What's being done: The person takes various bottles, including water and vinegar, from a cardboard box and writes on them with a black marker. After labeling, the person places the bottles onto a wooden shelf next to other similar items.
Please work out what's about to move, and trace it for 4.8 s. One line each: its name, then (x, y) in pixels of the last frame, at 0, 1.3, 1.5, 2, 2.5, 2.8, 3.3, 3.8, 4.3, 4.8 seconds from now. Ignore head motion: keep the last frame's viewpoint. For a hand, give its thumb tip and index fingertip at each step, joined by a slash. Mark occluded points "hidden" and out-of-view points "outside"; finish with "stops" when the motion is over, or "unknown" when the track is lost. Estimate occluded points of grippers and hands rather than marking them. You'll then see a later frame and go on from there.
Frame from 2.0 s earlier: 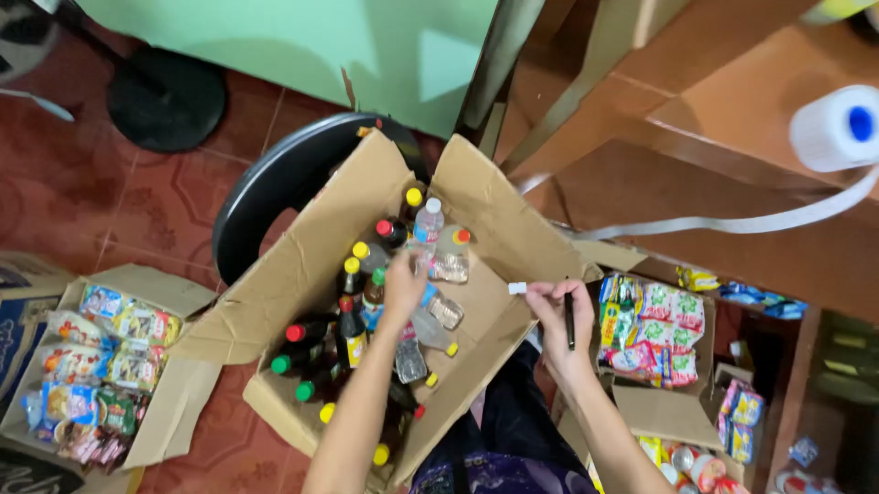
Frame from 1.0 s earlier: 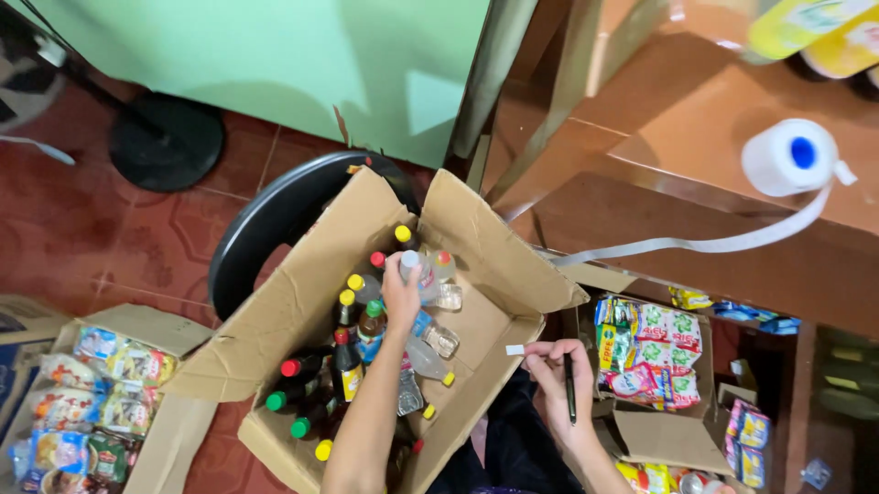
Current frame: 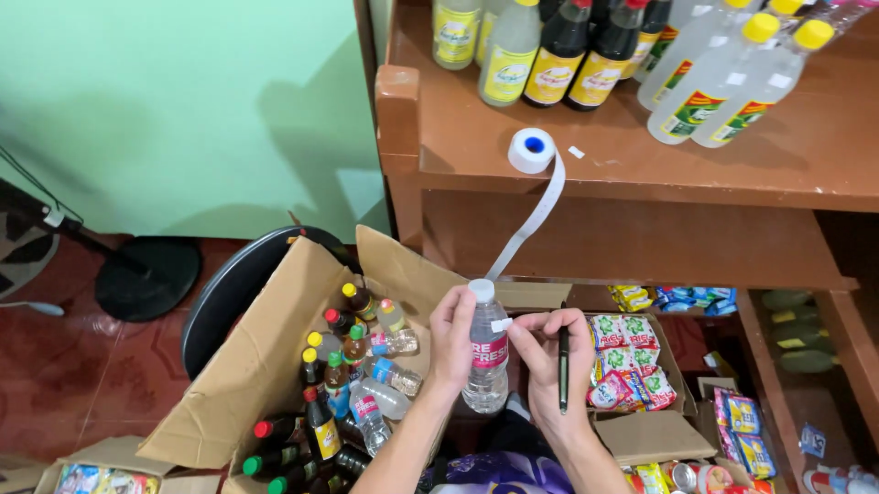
black marker: (563, 369) (545, 382) (555, 361) (547, 341) (568, 334) (623, 356) (614, 369) (620, 381) (616, 379) (622, 374)
water bottle with pink and blue label: (485, 347) (489, 347) (487, 347) (490, 352) (497, 355) (506, 345) (508, 335) stops
small white price sticker: (501, 325) (500, 334) (496, 335) (496, 337) (503, 337) (514, 326) (520, 321) stops
left hand: (469, 293)/(487, 294) (477, 302)/(488, 297) (473, 301)/(487, 296) (478, 299)/(495, 298) (478, 297)/(501, 299) (492, 283)/(514, 288) (500, 279)/(518, 274) (503, 279)/(521, 281) stops
right hand: (516, 327)/(548, 328) (503, 336)/(545, 336) (502, 334)/(545, 321) (506, 333)/(531, 312) (539, 315)/(546, 311) (633, 336)/(558, 323) (565, 319)/(578, 349) (558, 319)/(578, 354) (559, 308)/(575, 353) (567, 307)/(579, 347)

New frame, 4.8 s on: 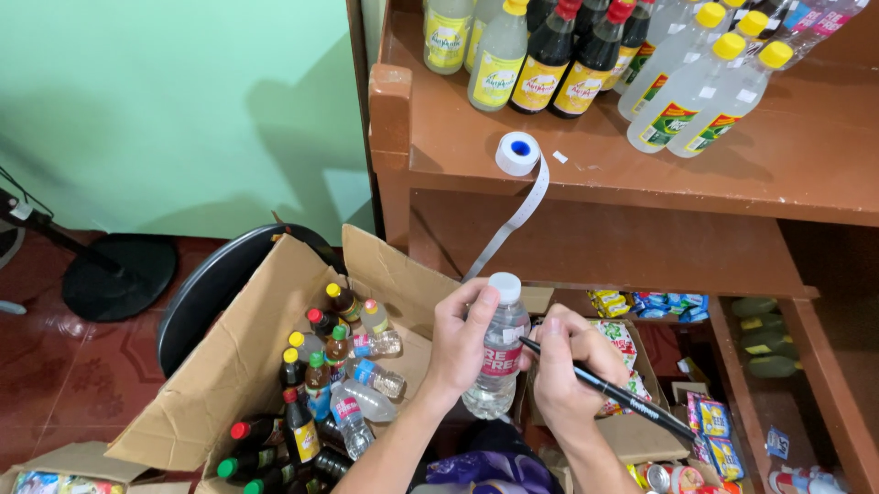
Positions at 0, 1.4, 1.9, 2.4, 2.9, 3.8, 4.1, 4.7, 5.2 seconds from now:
black marker: (607, 388) (698, 316) (794, 261) (824, 172) (828, 110) (813, 109) (821, 107) (852, 131) (688, 227)
water bottle with pink and blue label: (497, 349) (640, 266) (803, 184) (811, 124) (824, 68) (819, 61) (824, 59) (813, 51) (813, 51)
small white price sticker: (512, 335) (649, 258) (819, 189) (828, 125) (840, 65) (835, 56) (840, 54) (864, 50) hidden
left hand: (492, 292)/(510, 293) (628, 217)/(648, 229) (830, 153)/(814, 157) (776, 98)/(778, 91) (789, 107)/(795, 78) (793, 101)/(797, 67) (791, 101)/(794, 68) (782, 155)/(787, 143) (519, 239)/(517, 233)
right hand: (553, 320)/(564, 360) (633, 307)/(666, 269) (732, 228)/(781, 214) (782, 145)/(820, 137) (796, 92)/(827, 84) (787, 94)/(811, 83) (794, 90)/(820, 81) (869, 91)/(849, 98) (673, 190)/(663, 198)

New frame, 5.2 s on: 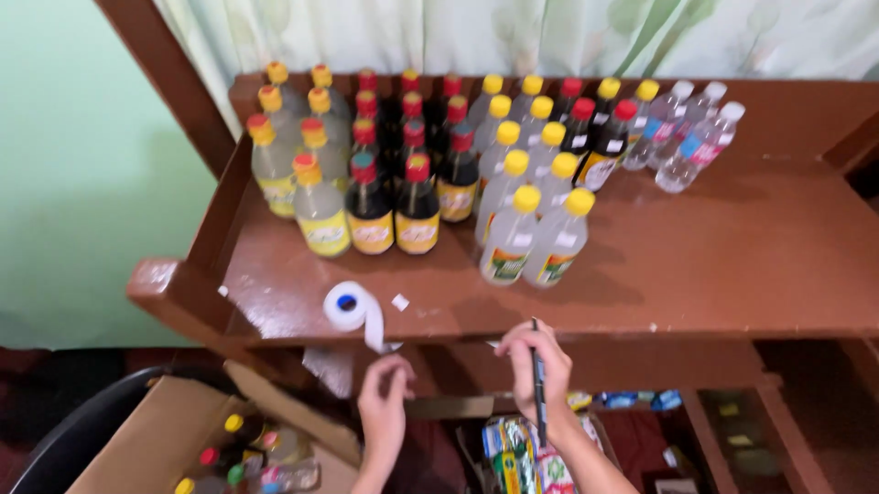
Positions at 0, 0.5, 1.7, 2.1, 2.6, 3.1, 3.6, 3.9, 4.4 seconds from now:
black marker: (538, 384) (429, 473) (391, 490) (376, 491) (438, 458) outside outside (323, 491) outside
roll of white price labels: (347, 306) (362, 299) (338, 308) (325, 317) (341, 310) (326, 317) (318, 327) stops
small white price sticker: hidden hidden hidden hidden hidden hidden (306, 450) (278, 466) (270, 485)
left hand: (401, 371)/(403, 362) (360, 346)/(331, 331) (373, 423)/(374, 408) (376, 430)/(381, 417) (381, 433)/(386, 419) (353, 432)/(367, 420) (293, 459)/(301, 451) (268, 478)/(274, 471) outside
right hand: (520, 338)/(513, 346) (411, 422)/(406, 432) (378, 445)/(391, 451) (366, 442)/(370, 441) (406, 416)/(427, 422) (351, 452)/(358, 474) (317, 454)/(336, 454) (290, 472)/(307, 463) outside/(294, 483)

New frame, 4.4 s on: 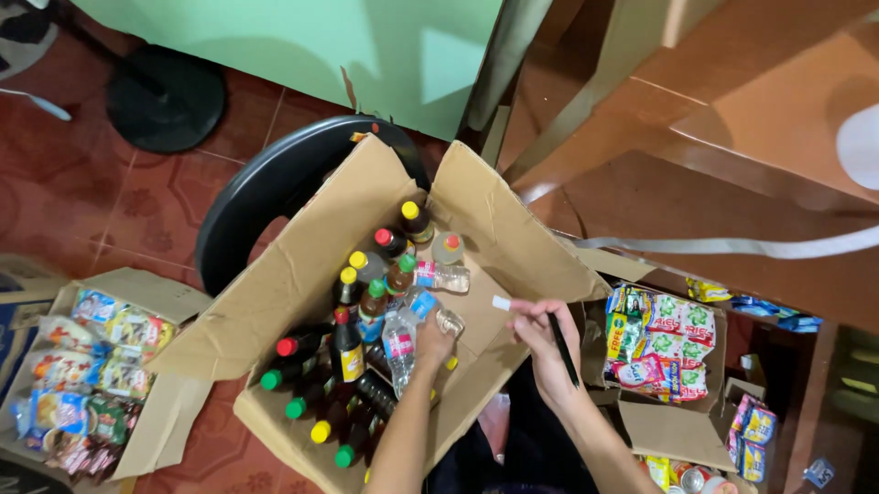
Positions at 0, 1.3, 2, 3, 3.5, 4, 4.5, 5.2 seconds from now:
black marker: (563, 349) (602, 357) (797, 458) outside outside outside outside outside
water bottle with pink and blue label: (435, 316) (518, 323) (640, 367) (714, 428) (746, 484) outside outside outside
small white price sticker: (501, 303) (535, 308) (708, 368) (791, 437) (769, 451) (788, 449) outside outside
left hand: (452, 330)/(434, 304) (527, 355)/(502, 292) (676, 389)/(634, 285) (758, 454)/(722, 346) (773, 473)/(762, 382) (804, 467)/(788, 395) outside outside
right hand: (520, 322)/(533, 312) (559, 322)/(570, 312) (738, 379)/(776, 378) (779, 437)/(855, 462) (801, 477)/(858, 440) outside outside outside

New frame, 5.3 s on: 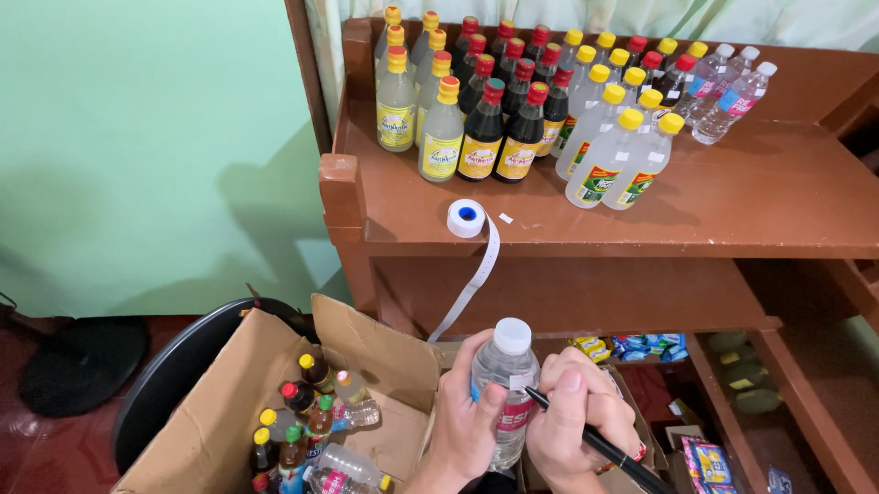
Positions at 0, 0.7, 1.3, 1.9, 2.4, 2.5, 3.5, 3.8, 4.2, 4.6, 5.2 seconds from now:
black marker: (599, 442) (601, 438) (617, 394) (694, 338) (742, 227) (735, 207) (722, 156) (717, 149) (726, 168) (731, 168) (728, 126)
water bottle with pink and blue label: (733, 103) (733, 103) (733, 103) (733, 103) (733, 103) (733, 103) (744, 109) (726, 119) (722, 138) (717, 136) (725, 137)
water bottle with pink and blue label: (504, 394) (498, 395) (524, 374) (689, 286) (744, 182) (731, 167) (714, 111) (709, 115) (719, 108) stops
small white price sticker: hidden hidden hidden hidden hidden hidden (754, 107) (738, 116) (736, 134) (731, 132) (738, 135)
small white price sticker: (521, 380) (514, 381) (534, 364) (698, 294) (757, 184) (743, 168) (723, 105) (719, 109) (724, 102) hidden hidden
left hand: (500, 390)/(503, 335) (494, 391)/(496, 338) (516, 358)/(524, 325) (705, 264)/(691, 250) (726, 174)/(715, 158) (707, 178)/(694, 165) (698, 163)/(695, 134) (693, 165)/(693, 138) (696, 161)/(697, 131) (726, 156)/(710, 126) (727, 156)/(708, 128)
right hand: (574, 371)/(577, 410) (567, 365)/(573, 411) (594, 339)/(577, 330) (641, 329)/(682, 313) (720, 207)/(749, 199) (712, 189)/(741, 181) (726, 138)/(740, 138) (706, 139)/(735, 137) (706, 160)/(739, 153) (713, 167)/(733, 156) (705, 124)/(731, 119)

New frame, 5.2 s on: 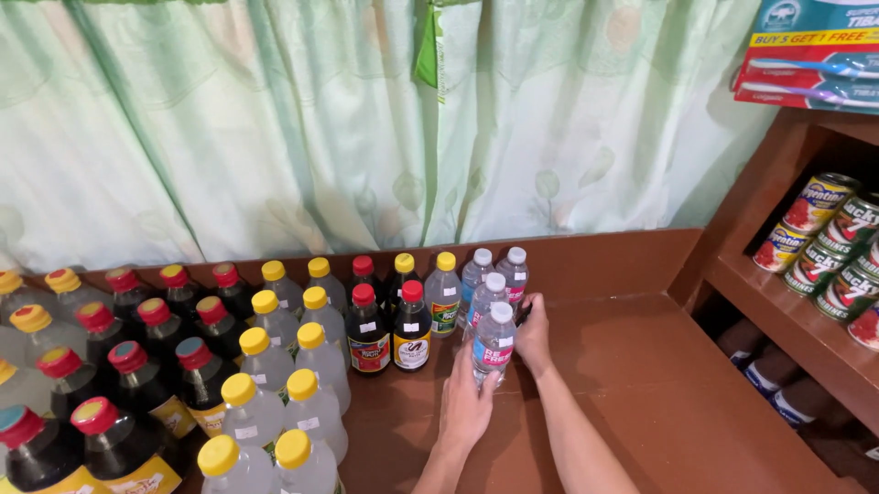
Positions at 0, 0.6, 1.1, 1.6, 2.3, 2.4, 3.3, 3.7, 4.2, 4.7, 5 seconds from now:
black marker: (523, 313) (563, 390) (533, 397) (543, 355) (569, 353) (574, 359) outside outside outside outside outside
water bottle with pink and blue label: (511, 281) (536, 359) (497, 378) (510, 385) stops
left hand: (496, 372)/(469, 335) (490, 369)/(467, 334) (462, 354)/(459, 333) unknown
right hand: (498, 312)/(524, 305) (528, 382)/(561, 372) (508, 392)/(535, 381) (533, 335)/(510, 334) (561, 332)/(538, 337) (571, 333)/(553, 338) outside outside outside outside outside

